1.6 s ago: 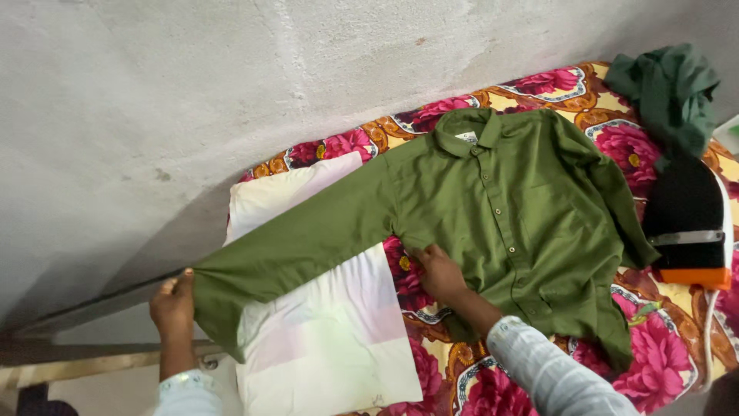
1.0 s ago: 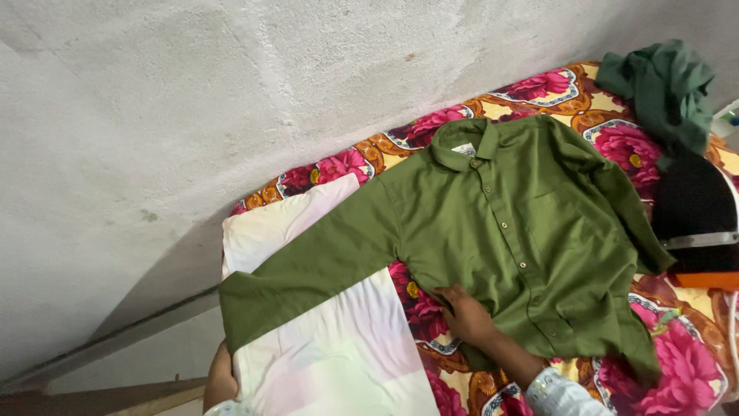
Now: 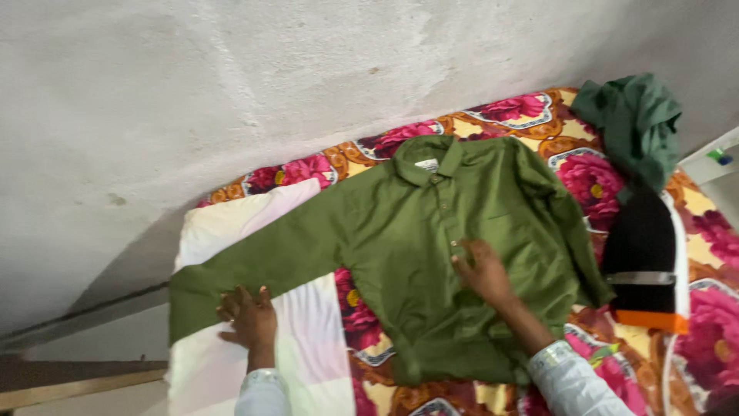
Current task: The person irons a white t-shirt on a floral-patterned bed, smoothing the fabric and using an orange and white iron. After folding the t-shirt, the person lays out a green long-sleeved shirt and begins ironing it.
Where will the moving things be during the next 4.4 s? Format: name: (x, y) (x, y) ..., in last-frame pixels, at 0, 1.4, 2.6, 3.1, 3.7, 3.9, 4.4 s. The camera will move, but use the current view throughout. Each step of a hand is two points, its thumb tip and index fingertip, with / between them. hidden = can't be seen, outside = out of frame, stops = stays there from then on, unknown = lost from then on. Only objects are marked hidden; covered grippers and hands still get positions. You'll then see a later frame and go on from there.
olive green long-sleeved shirt: (454, 254) (462, 247) (459, 255) (473, 256) stops
orange and white iron: (647, 263) (634, 260) (728, 283) stops
crumpled dark green garment: (633, 124) (633, 124) (633, 124) (633, 124) (633, 124) (633, 124) (632, 107)
left hand: (264, 287)/(236, 283) (501, 329)/(487, 305) (567, 331)/(539, 300) (551, 326)/(538, 309) (554, 326)/(539, 308) (548, 325)/(533, 307) (547, 314)/(534, 301)
right hand: (455, 261)/(461, 244) (660, 273)/(671, 270) (596, 283)/(601, 263) (663, 211)/(647, 215) (699, 186)/(708, 185) (681, 151)/(706, 146) (626, 136)/(640, 113)

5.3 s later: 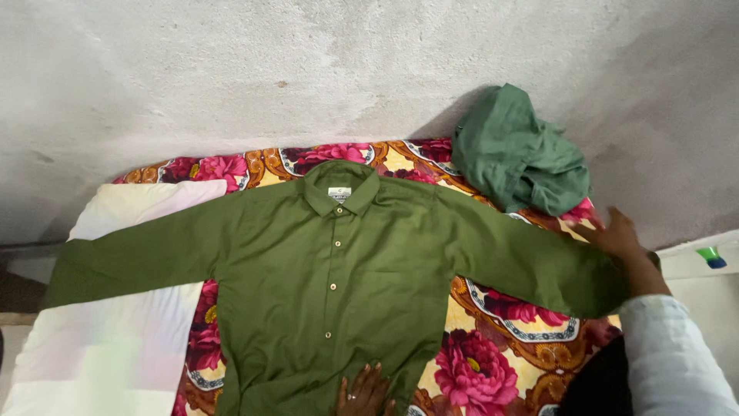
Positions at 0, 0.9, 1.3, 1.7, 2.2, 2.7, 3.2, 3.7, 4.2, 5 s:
olive green long-sleeved shirt: (331, 296) (330, 298) (331, 292) (327, 288) (336, 291) (340, 290) (342, 300) (339, 318) (339, 327) (350, 330)
left hand: (395, 398)/(388, 374) outside/(389, 390) outside/(387, 385) (313, 412)/(309, 401) (255, 399)/(240, 388) outside outside/(238, 401) outside/(223, 404) outside outside
right hand: (567, 224)/(599, 203) (667, 279)/(680, 290) (607, 264)/(627, 274) (520, 295)/(535, 273) (392, 415)/(419, 390) (428, 413)/outside outside outside outside outside

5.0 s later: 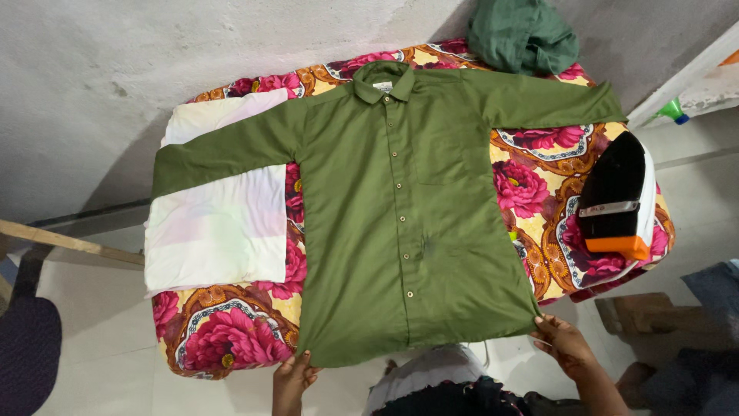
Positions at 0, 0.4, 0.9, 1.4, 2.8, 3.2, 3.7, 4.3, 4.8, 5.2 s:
orange and white iron: (617, 199) (617, 199) (617, 199) (617, 199) (617, 199) (612, 210) (619, 191) (468, 181) (456, 174) (455, 169)
left hand: (308, 351)/(311, 349) (301, 349)/(303, 346) (313, 353)/(309, 353) (338, 272)/(312, 254) (385, 240)/(360, 228) stops
right hand: (536, 314)/(530, 314) (532, 300)/(525, 300) (534, 312)/(537, 305) (475, 249)/(499, 226) (670, 218)/(674, 215) (637, 235)/(627, 244) (641, 202)/(652, 208) (484, 181)/(497, 157) (468, 186)/(469, 156) (465, 181)/(465, 151)

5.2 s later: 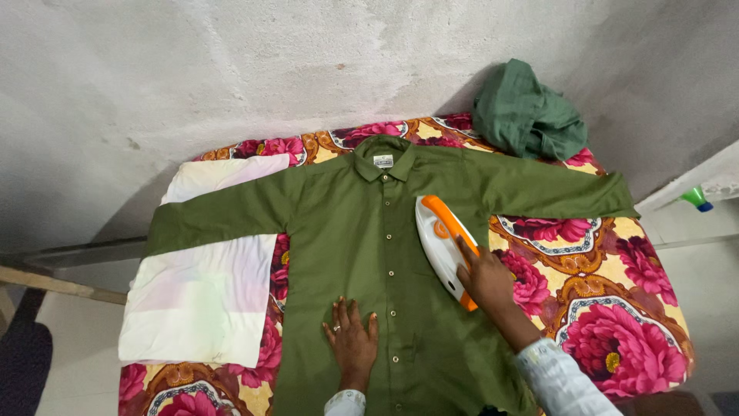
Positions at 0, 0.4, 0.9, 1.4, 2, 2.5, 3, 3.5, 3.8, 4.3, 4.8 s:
orange and white iron: (449, 251) (459, 250) (463, 227) (456, 206) (446, 186) (444, 184) (428, 190) (433, 208) (430, 189) (431, 177) (495, 200)
right hand: (458, 267)/(459, 236) (467, 268)/(470, 237) (465, 241)/(472, 210) (457, 220)/(462, 189) (451, 199)/(454, 170) (451, 196)/(455, 167) (434, 203)/(437, 176) (439, 223)/(445, 193) (434, 201)/(439, 172) (432, 187)/(441, 158) (518, 218)/(525, 201)

